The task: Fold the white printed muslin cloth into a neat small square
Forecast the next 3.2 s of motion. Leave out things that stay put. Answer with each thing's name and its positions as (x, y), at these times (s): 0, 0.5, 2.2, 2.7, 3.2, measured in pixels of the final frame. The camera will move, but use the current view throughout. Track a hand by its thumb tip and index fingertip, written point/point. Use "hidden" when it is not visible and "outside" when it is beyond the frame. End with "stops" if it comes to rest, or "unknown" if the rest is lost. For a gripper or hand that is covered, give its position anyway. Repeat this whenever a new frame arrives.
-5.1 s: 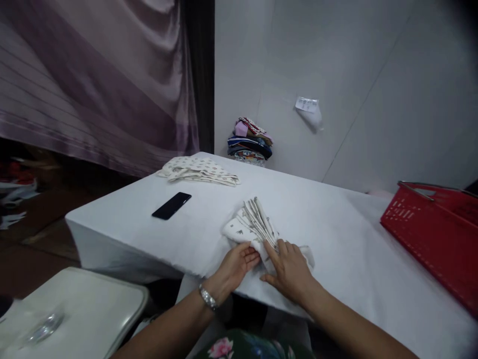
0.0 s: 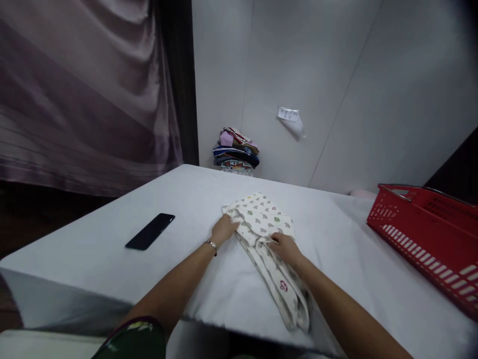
cream mushroom-print muslin cloth: (265, 244) (290, 231) (291, 262) (315, 158) (281, 252)
left hand: (238, 223)/(231, 220) (254, 224)/(250, 219) (227, 215)/(226, 220) (258, 69)/(267, 65) (249, 250)/(247, 252)
right hand: (270, 242)/(271, 244) (349, 248)/(340, 254) (328, 252)/(335, 258) (462, 141)/(464, 148) (320, 260)/(317, 259)

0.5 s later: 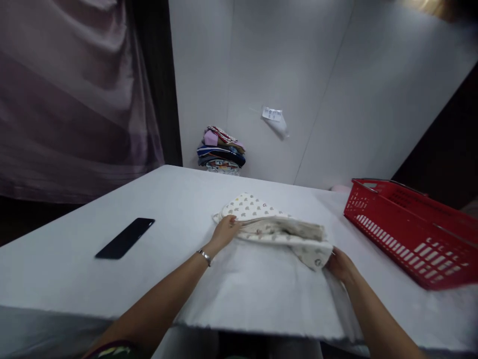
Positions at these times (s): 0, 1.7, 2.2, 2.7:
cream mushroom-print muslin cloth: (275, 227) (273, 256) (290, 155) (264, 247)
left hand: (240, 223)/(236, 218) (211, 215)/(210, 221) (233, 68)/(241, 65) (233, 248)/(231, 250)
right hand: (327, 238)/(321, 245) (307, 243)/(313, 248) (406, 138)/(408, 144) (300, 252)/(298, 251)

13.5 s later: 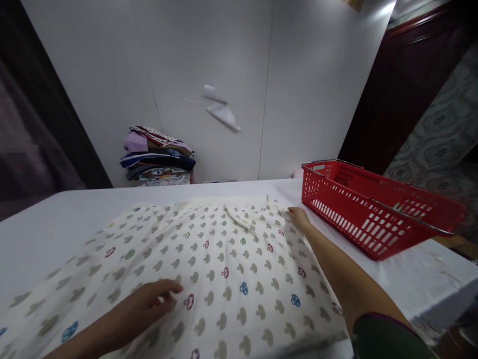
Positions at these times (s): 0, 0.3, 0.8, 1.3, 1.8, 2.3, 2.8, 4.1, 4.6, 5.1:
cream mushroom-print muslin cloth: hidden (191, 256) (200, 255) (195, 259) (176, 281) (169, 292) (185, 307) (194, 307) (196, 304) (231, 286)
left hand: (175, 297)/(180, 292) (238, 246)/(239, 248) (244, 247)/(245, 241) (239, 245)/(238, 239) (240, 255)/(239, 247) (232, 261)/(235, 255) (219, 246)/(220, 236) (212, 250)/(214, 244) (197, 255)/(197, 252) (141, 222)/(136, 221)

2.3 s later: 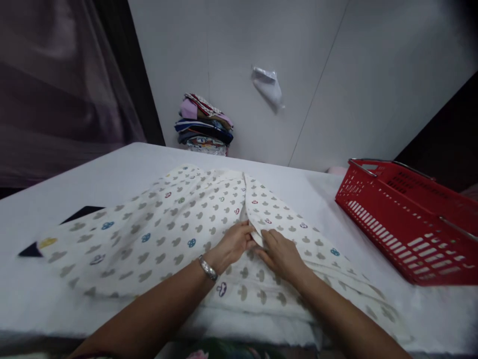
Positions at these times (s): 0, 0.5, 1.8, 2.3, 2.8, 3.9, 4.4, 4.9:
cream mushroom-print muslin cloth: (209, 234) (220, 249) (220, 253) (224, 251) (262, 245) (175, 247) (212, 268) (227, 256)
left hand: (262, 228)/(264, 224) (249, 213)/(251, 206) (240, 216)/(242, 212) (230, 215)/(230, 213) (202, 173)/(197, 172) (240, 270)/(244, 267) (191, 287)/(194, 290) unknown
right hand: (263, 248)/(260, 238) (335, 217)/(334, 216) unknown

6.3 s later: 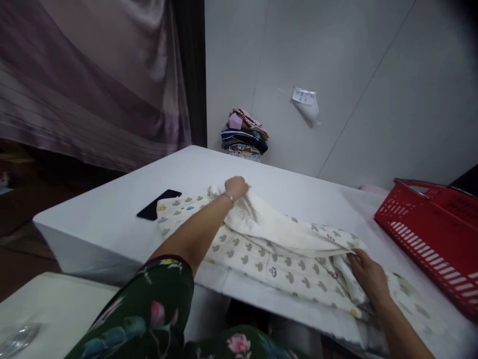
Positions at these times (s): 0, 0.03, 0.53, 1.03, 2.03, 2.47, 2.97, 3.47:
cream mushroom-print muslin cloth: (276, 247) (276, 245) (273, 246) (285, 248) (285, 244) (285, 244) (285, 246) (288, 249)
left hand: (249, 186)/(244, 186) (245, 183)/(240, 181) (229, 190)/(230, 188) unknown
right hand: (349, 254)/(348, 253) (350, 253)/(348, 252) (346, 241)/(347, 234) (260, 223)/(259, 216) (250, 244)/(245, 230) (238, 244)/(234, 227) (236, 250)/(231, 230) (238, 242)/(230, 234)

